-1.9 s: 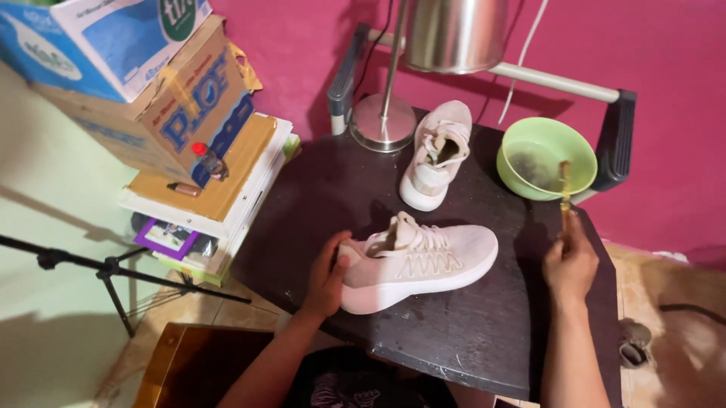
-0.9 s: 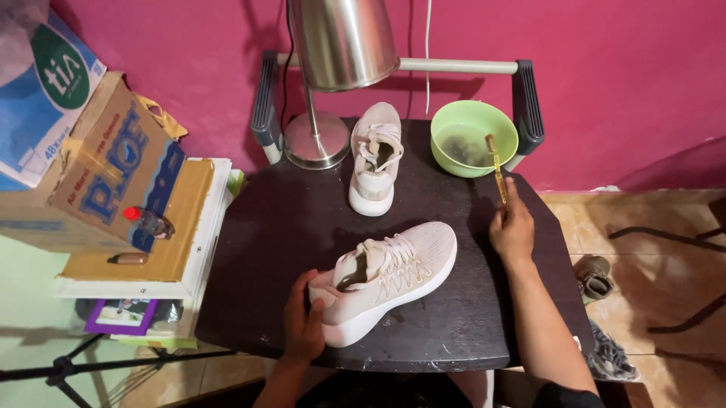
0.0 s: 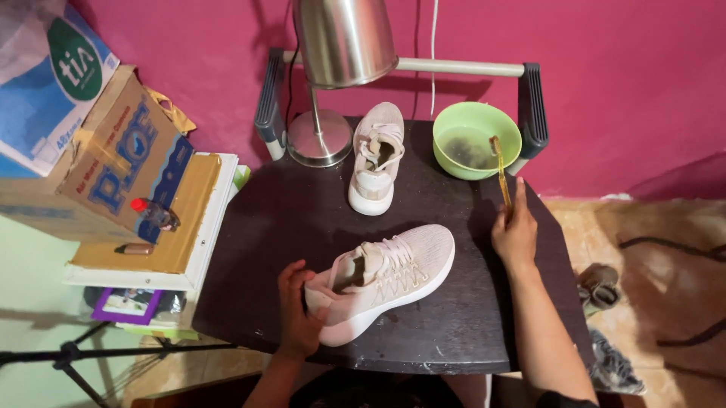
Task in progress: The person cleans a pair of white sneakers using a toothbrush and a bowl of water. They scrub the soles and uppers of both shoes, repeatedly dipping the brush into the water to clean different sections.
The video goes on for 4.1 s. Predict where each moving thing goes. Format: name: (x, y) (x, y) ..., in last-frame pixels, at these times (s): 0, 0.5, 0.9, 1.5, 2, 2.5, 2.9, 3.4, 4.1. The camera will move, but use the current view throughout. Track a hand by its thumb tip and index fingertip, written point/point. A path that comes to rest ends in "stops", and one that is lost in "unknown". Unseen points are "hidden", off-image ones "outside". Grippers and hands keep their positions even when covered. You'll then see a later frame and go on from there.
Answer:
white sneaker: (380, 282) (378, 280) (374, 279) (378, 279) (376, 277) (375, 267) stops
yellow toothbrush: (503, 179) (498, 175) (501, 174) (501, 176) (498, 175) (423, 291) (390, 299) (426, 283) (389, 286)
left hand: (325, 309)/(312, 276) (332, 312)/(312, 275) (332, 307)/(310, 271) (331, 305)/(309, 268) (330, 303)/(309, 268) (334, 292)/(311, 262) (325, 280)/(305, 254) (328, 283)/(307, 258) (294, 292)/(306, 257)
right hand: (505, 211)/(522, 178) (502, 217)/(502, 182) (503, 212)/(525, 176) (501, 215)/(504, 178) (501, 212)/(503, 179) (440, 329)/(436, 304) (415, 346)/(408, 320) (444, 326)/(438, 301) (410, 336)/(405, 313)

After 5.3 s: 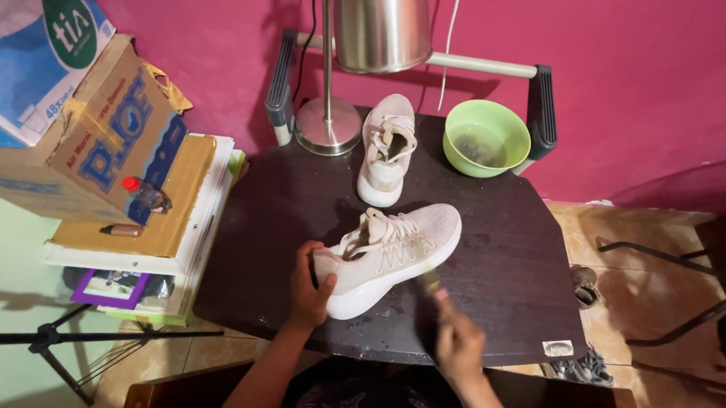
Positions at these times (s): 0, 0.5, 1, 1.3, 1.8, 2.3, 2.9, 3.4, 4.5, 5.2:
white sneaker: (387, 257) (387, 254) (361, 269) (351, 271) (352, 269) (354, 274) (358, 276) (381, 277) (395, 267) (413, 264)
yellow toothbrush: (432, 279) (450, 271) (451, 268) (446, 270) (452, 268) (441, 274) (433, 274) (460, 251) (429, 280) (406, 306)
left hand: (333, 274)/(320, 246) (347, 278)/(321, 245) (315, 292)/(292, 250) (301, 287)/(285, 250) (298, 279)/(287, 242) (304, 289)/(289, 252) (314, 305)/(297, 270) (329, 326)/(333, 314) (346, 312)/(360, 313) (364, 303)/(369, 312)
right hand: (447, 318)/(442, 297) (469, 313)/(466, 291) (471, 310)/(467, 286) (470, 313)/(462, 289) (472, 310)/(467, 286) (466, 318)/(458, 284) (465, 318)/(457, 286) (477, 298)/(472, 266) (457, 336)/(450, 301) (445, 364)/(452, 384)

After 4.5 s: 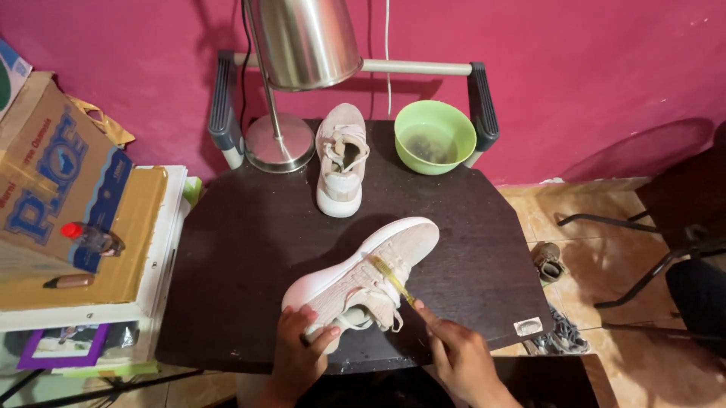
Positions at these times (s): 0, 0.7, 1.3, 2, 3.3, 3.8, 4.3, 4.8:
white sneaker: (363, 278) (379, 272) (381, 274) (383, 276) (380, 269) (376, 266) stops
yellow toothbrush: (397, 284) (377, 315) (394, 299) (379, 323) (418, 297) (448, 249) (456, 239) (453, 240)
left hand: (320, 332)/(334, 331) (337, 319)/(342, 328) (344, 319)/(350, 325) (344, 326)/(355, 327) (346, 320)/(349, 327) (330, 315)/(342, 325) (332, 314)/(339, 320) (347, 312)/(349, 312)
right hand: (432, 335)/(420, 303) (423, 366)/(432, 385) (436, 349)/(412, 320) (421, 359)/(401, 349) (448, 332)/(438, 341) (465, 291)/(458, 266) (468, 279)/(465, 253) (464, 278)/(462, 254)

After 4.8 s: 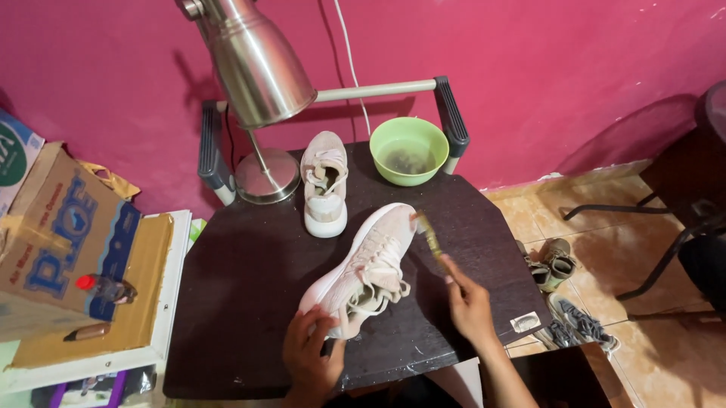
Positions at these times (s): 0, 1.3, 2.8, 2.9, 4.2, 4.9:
white sneaker: (361, 272) (373, 278) (377, 294) (378, 297) (410, 286) (404, 282)
yellow toothbrush: (433, 244) (444, 303) (506, 290) (518, 287) (483, 286) (461, 291)
left hand: (336, 325)/(336, 324) (383, 315)/(373, 308) (397, 273)/(381, 283) (397, 276)/(382, 286) (431, 254)/(406, 265) (415, 252)/(400, 262)
right hand: (448, 279)/(444, 256) (465, 344)/(460, 318) (535, 330)/(534, 316) (544, 329)/(542, 317) (536, 277)/(528, 276) (503, 277)/(496, 275)

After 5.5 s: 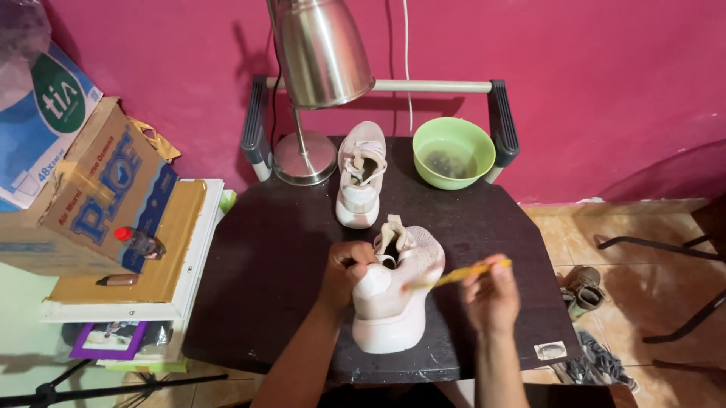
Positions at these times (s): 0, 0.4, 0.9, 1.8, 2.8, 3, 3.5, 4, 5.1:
white sneaker: (395, 286) (384, 290) (376, 286) (364, 286) (348, 293) (342, 300) (339, 305) (344, 304) (352, 293)
yellow toothbrush: (458, 275) (441, 281) (440, 275) (395, 300) (448, 279) (462, 270) (455, 277) (447, 282) (419, 296)
left hand: (364, 268)/(365, 277) (351, 272)/(349, 281) (327, 269)/(327, 276) (308, 268)/(310, 273) (297, 278)/(296, 287) (294, 304)/(292, 306) (304, 288)/(305, 264) (320, 303)/(327, 293) (354, 329)/(349, 313)
right hand: (487, 270)/(480, 270) (471, 278)/(465, 280) (480, 273)/(472, 272) (435, 294)/(430, 292) (482, 276)/(480, 273) (498, 279)/(500, 277) (495, 282)/(495, 284) (477, 290)/(478, 293) (436, 325)/(436, 316)

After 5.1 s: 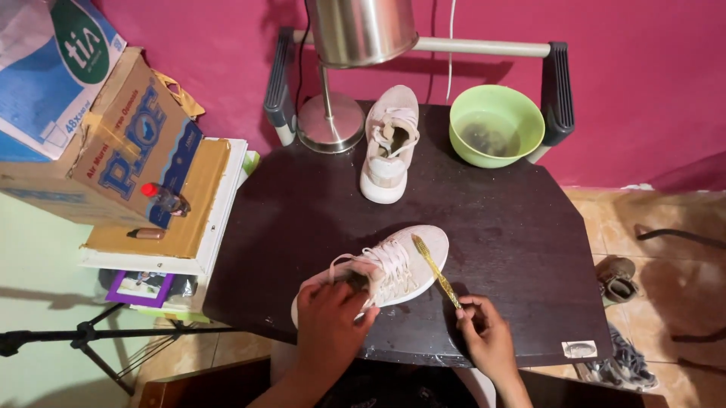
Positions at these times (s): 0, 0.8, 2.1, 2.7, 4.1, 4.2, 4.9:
white sneaker: (373, 275) (375, 277) (375, 277) (377, 278) (374, 295) (374, 296) (378, 301)
yellow toothbrush: (442, 281) (445, 277) (446, 283) (446, 271) (473, 279) (449, 289) (453, 290)
left hand: (373, 311)/(369, 296) (353, 304)/(351, 303) (352, 295)/(356, 292) (384, 325)/(361, 248) (363, 333)/(388, 312) (364, 336)/(390, 312) (370, 338)/(391, 324)
right hand: (459, 313)/(459, 303) (468, 311)/(460, 293) (467, 320)/(459, 300) (466, 319)/(460, 287) (501, 332)/(489, 299) (482, 338)/(473, 310) (490, 339)/(476, 310)

